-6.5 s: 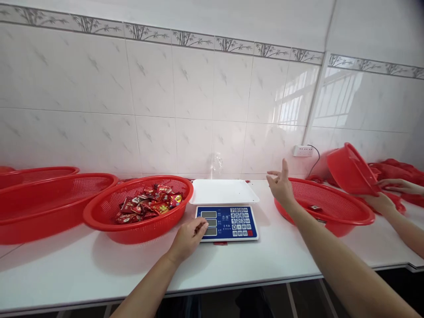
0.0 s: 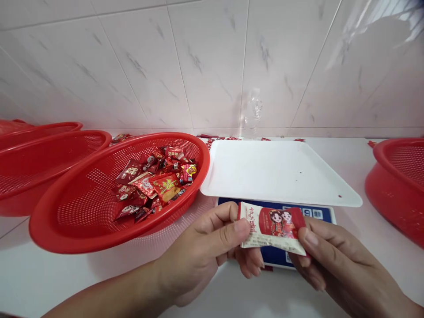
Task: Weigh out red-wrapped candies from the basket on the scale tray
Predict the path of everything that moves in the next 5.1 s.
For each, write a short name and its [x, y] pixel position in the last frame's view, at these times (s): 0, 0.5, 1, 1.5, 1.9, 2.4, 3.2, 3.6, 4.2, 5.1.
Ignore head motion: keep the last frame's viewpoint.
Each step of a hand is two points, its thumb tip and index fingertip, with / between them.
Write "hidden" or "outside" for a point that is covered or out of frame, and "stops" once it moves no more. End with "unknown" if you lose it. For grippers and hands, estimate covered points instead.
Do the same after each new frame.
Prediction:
red and white candy packet with cartoon couple: [273, 227] [273, 232] [273, 241] [259, 239] [260, 241] [261, 233] [270, 237] [267, 240] [268, 238] [270, 243]
left hand: [252, 224]/[253, 236] [250, 225]/[242, 241] [264, 276]/[266, 223] [269, 255]/[260, 234] [271, 258]/[263, 230] [257, 238]/[253, 207] [253, 225]/[248, 218] [252, 224]/[246, 219] [252, 222]/[243, 219] [253, 225]/[246, 224]
right hand: [297, 231]/[302, 269] [299, 237]/[310, 279] [288, 254]/[300, 286] [281, 246]/[279, 264] [278, 254]/[283, 273] [278, 269]/[283, 286] [280, 248]/[274, 268] [282, 254]/[274, 275] [280, 254]/[281, 277] [285, 264]/[276, 236]

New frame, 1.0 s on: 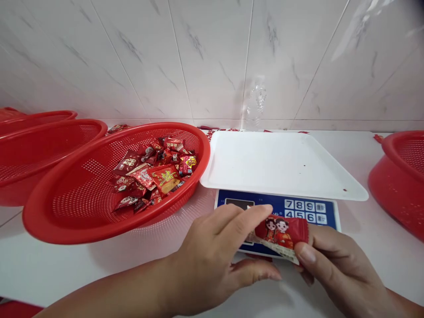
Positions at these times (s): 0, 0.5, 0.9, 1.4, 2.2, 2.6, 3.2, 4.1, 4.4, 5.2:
red and white candy packet with cartoon couple: [276, 235] [260, 233] [262, 234] [263, 227] [272, 231] [269, 233] [270, 232] [272, 237] [273, 236] [267, 236]
left hand: [265, 269]/[269, 217] [272, 250]/[263, 228] [274, 252]/[265, 224] [259, 232]/[255, 200] [254, 219]/[250, 212] [254, 218]/[247, 213] [254, 215]/[244, 212] [255, 219]/[247, 217] [251, 217]/[251, 211] [254, 240]/[252, 206]
right hand: [291, 249]/[302, 279] [283, 240]/[281, 257] [280, 248]/[284, 266] [280, 263]/[284, 279] [281, 241]/[275, 262] [283, 248]/[275, 268] [282, 248]/[282, 269] [286, 258]/[279, 230] [286, 254]/[278, 232] [285, 255]/[278, 238]

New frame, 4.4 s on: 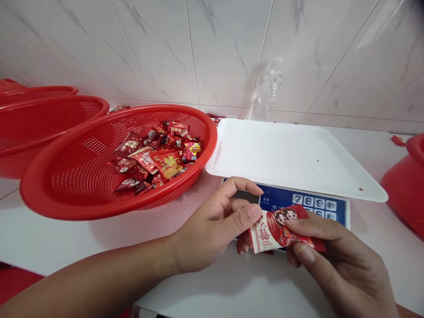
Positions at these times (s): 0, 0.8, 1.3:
left hand: [260, 207]/[260, 201] [263, 231]/[262, 196] [263, 232]/[263, 197]

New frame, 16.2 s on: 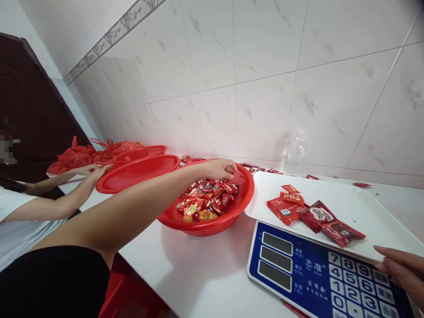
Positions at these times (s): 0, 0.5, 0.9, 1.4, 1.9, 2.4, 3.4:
dark red candy packet with black label: [343, 233] [343, 233] [343, 233] [343, 233] [343, 233] [343, 233] [336, 212]
handful of red-wrapped candies: [300, 210] [300, 210] [300, 210] [318, 204] [317, 185] outside hidden
left hand: [233, 180]/[237, 176] [273, 190]/[275, 185] [262, 183]/[260, 173] [356, 231]/[331, 197] [331, 192]/[328, 177] outside [320, 211]/[328, 183]

